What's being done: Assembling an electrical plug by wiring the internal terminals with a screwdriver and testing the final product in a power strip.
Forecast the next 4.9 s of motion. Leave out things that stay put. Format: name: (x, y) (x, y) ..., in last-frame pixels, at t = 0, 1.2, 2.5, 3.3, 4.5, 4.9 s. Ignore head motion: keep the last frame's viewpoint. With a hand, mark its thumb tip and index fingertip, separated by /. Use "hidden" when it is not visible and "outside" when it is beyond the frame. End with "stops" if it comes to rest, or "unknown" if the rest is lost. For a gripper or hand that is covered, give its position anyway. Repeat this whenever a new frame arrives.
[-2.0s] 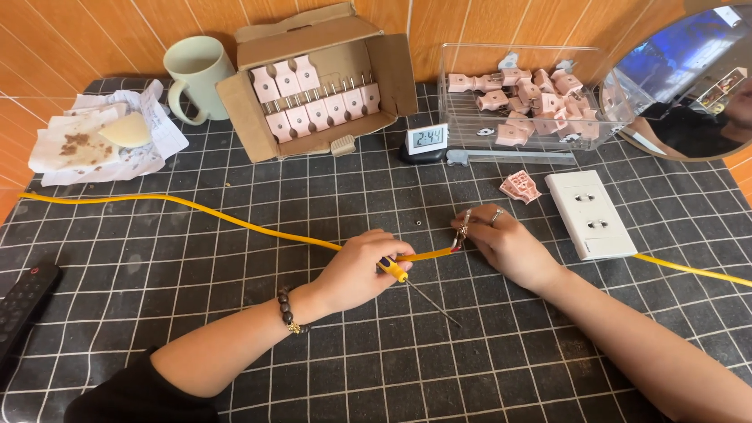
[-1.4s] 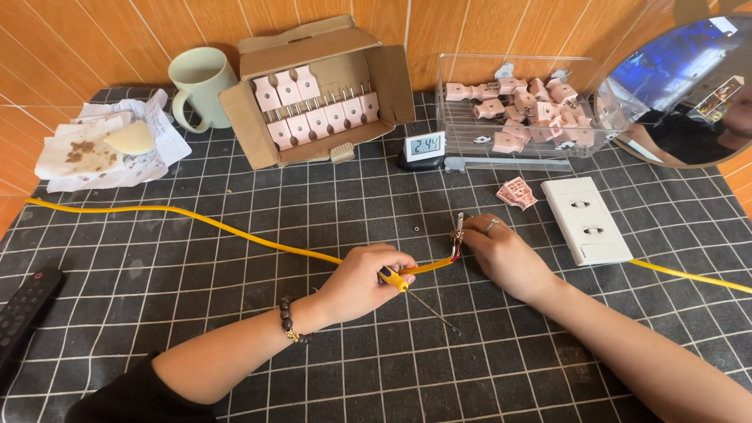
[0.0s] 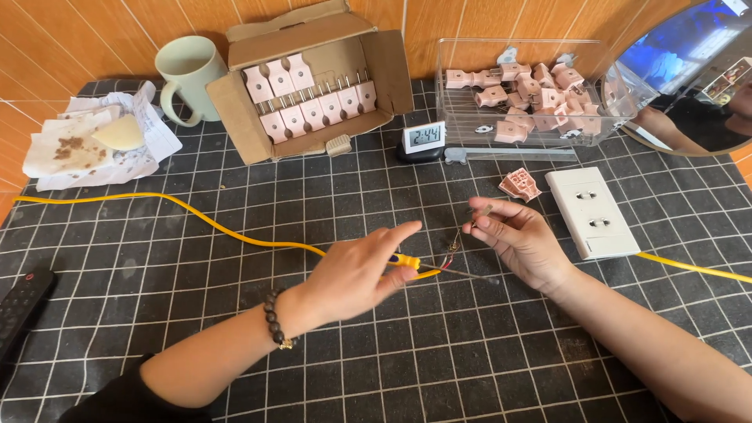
yellow-handled screwdriver: (414, 262) (399, 240) (372, 205) (359, 216) stops
yellow power cable: (235, 236) (233, 235) (233, 235) (232, 235) (238, 249) (240, 252)
metal plug pin: (472, 220) (477, 246) (480, 230) (473, 224) (469, 235) (468, 235)
left hand: (415, 273)/(421, 228) (393, 250)/(409, 216) (369, 215)/(376, 199) (407, 280)/(404, 277) (413, 280)/(427, 270) (409, 276)/(422, 268)
right hand: (479, 218)/(474, 200) (476, 238)/(476, 240) (482, 218)/(475, 215) (480, 218)/(475, 210) (472, 233)/(471, 230) (471, 236)/(470, 234)

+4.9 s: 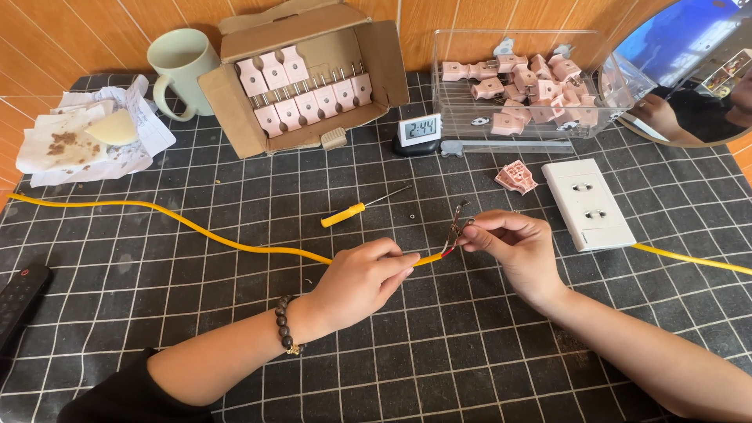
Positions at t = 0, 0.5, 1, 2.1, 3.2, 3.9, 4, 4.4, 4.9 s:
yellow-handled screwdriver: (355, 209) (355, 209) (355, 209) (357, 210) (385, 235) (391, 234) (397, 236) (398, 245) (373, 224)
left hand: (405, 269)/(419, 261) (397, 262)/(414, 254) (402, 260)/(418, 257) (356, 221)/(365, 204) (382, 233)/(391, 230) (378, 239)/(392, 235) (385, 243)/(398, 231) (391, 257)/(404, 249) (378, 233)/(382, 222)

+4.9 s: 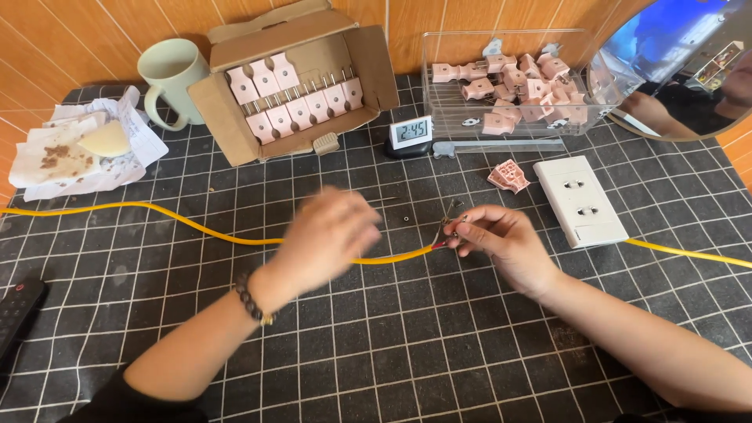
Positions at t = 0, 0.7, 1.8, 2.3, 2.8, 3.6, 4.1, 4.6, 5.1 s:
yellow-handled screwdriver: (367, 228) (338, 205) stops
yellow power cable: (229, 239) (229, 243) (230, 260) (228, 261) (232, 273) (227, 272) (229, 271) (193, 249) (279, 284)
pink plug casing half: (503, 177) (499, 182) (461, 223) (453, 225) (455, 232) (435, 253) (438, 259) (432, 268) (427, 268)
pink plug casing half: (512, 175) (512, 175) (512, 175) (512, 175) (512, 175) (512, 175) (512, 175) (512, 179) (465, 165)
metal plug pin: (454, 228) (446, 207) (463, 203) (459, 212) (465, 215) (443, 234) (444, 238) (436, 248) (433, 248)
left hand: (373, 236)/(377, 225) (393, 263)/(406, 253) (392, 264)/(416, 247) (387, 264)/(410, 255) (388, 275)/(416, 262) (416, 246)/(423, 234) (440, 237)/(444, 229) (491, 183)/(497, 179) (455, 182)/(469, 165)
right hand: (457, 226)/(452, 224) (499, 196)/(503, 185) (446, 229)/(443, 209) (453, 234)/(439, 206) (453, 220)/(435, 211) (429, 241)/(409, 247) (427, 246)/(414, 256) (421, 261)/(407, 267) (421, 264)/(405, 270)

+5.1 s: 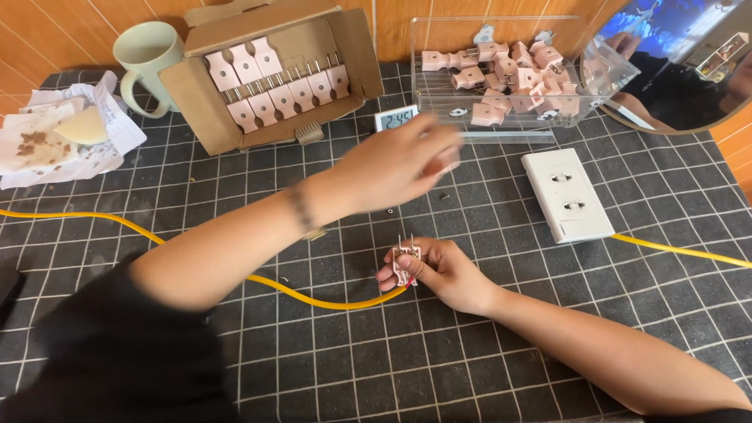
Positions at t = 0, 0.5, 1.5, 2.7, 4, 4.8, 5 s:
yellow power cable: (253, 278) (193, 262) (196, 256) (209, 250) (195, 254) (209, 255) (207, 252)
pink plug casing half: (405, 263) (410, 258) (423, 250) (449, 217) (407, 283) (424, 241) (423, 244)
pink plug casing half: (444, 159) (434, 186) (411, 246) (444, 213) (404, 279) (423, 238) (420, 242)
small dark screw: (444, 196) (444, 196) (444, 196) (444, 196) (444, 196) (409, 225) (418, 244)
left hand: (436, 176)/(450, 158) (361, 253)/(364, 221) (414, 268)/(418, 247) (403, 252)/(413, 227) (413, 210)/(412, 211) (409, 217)/(419, 202) (409, 249)/(419, 235)
right hand: (399, 260)/(384, 264) (401, 250)/(387, 255) (409, 246)/(407, 250) (442, 202)/(426, 199) (387, 294)/(379, 273) (406, 247)/(400, 235) (403, 251)/(402, 224)

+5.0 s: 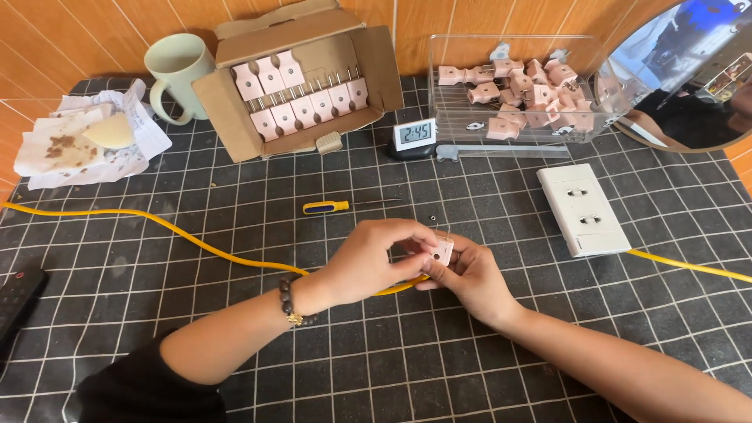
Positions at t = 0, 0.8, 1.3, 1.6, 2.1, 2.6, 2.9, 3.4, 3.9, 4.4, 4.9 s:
yellow-handled screwdriver: (340, 206) (340, 206) (340, 206) (340, 206) (340, 206) (340, 206) (340, 206) (340, 206) (350, 200) (389, 236) (397, 245)
yellow power cable: (229, 257) (231, 257) (228, 255) (224, 253) (226, 253) (227, 248) (228, 248) (206, 247) (266, 251) (233, 246) (229, 244)
pink plug casing half: (439, 255) (429, 252) (409, 239) (417, 244) (427, 249) (430, 236) (432, 239) (435, 241) (450, 224) stops
pink plug casing half: (437, 253) (427, 249) (417, 239) (427, 244) (435, 250) (428, 240) (430, 243) (433, 242) (448, 224) stops
small dark screw: (436, 255) hidden hidden hidden hidden hidden hidden (434, 243) (449, 226) stops
left hand: (426, 259)/(437, 245) (424, 260)/(429, 220) (407, 240)/(405, 201) (416, 251)/(418, 205) (423, 258)/(423, 198) (422, 252)/(419, 192) (424, 255)/(421, 198) (372, 221)/(386, 189) (338, 206)/(355, 188) (385, 247)/(394, 233) (395, 252)/(397, 245)
right hand: (419, 262)/(417, 235) (424, 276)/(442, 211) (442, 239)/(435, 230) (441, 234)/(442, 234) (437, 240)/(427, 251) (423, 258)/(423, 238) (423, 259)/(425, 240) (424, 253)/(425, 241) (441, 233)/(442, 227) (439, 234)/(442, 228) (437, 236)/(443, 233)

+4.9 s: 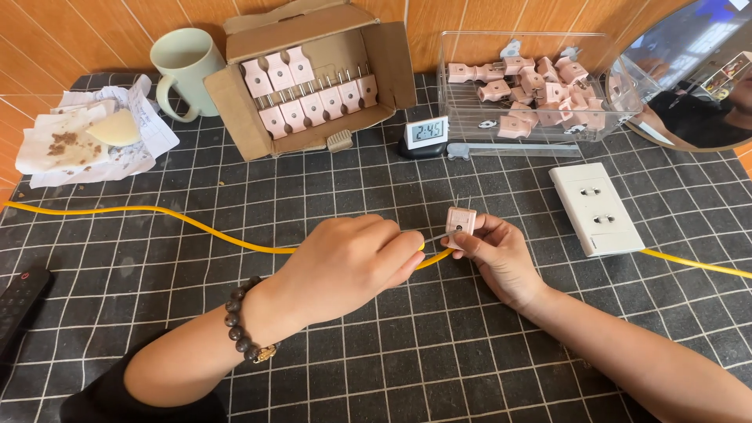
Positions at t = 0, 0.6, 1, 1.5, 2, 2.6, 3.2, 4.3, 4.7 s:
yellow-handled screwdriver: (419, 246) (420, 254) (417, 250) (427, 255) (411, 245) (426, 249) (394, 236) (407, 246) (405, 248)
pink plug casing half: (458, 226) (449, 229) (448, 227) (444, 230) (447, 227) (441, 229) (446, 225) (457, 222) (453, 227)
small dark screw: (458, 228) (449, 231) (448, 228) (444, 232) (446, 229) (441, 231) (445, 226) (457, 224) (452, 231)
left hand: (415, 252)/(417, 246) (423, 270)/(437, 239) (413, 263)/(415, 237) (428, 280)/(428, 252) (416, 262)/(413, 238) (424, 268)/(435, 257) (406, 250)/(412, 227) (404, 254)/(402, 244) (394, 260)/(401, 248)

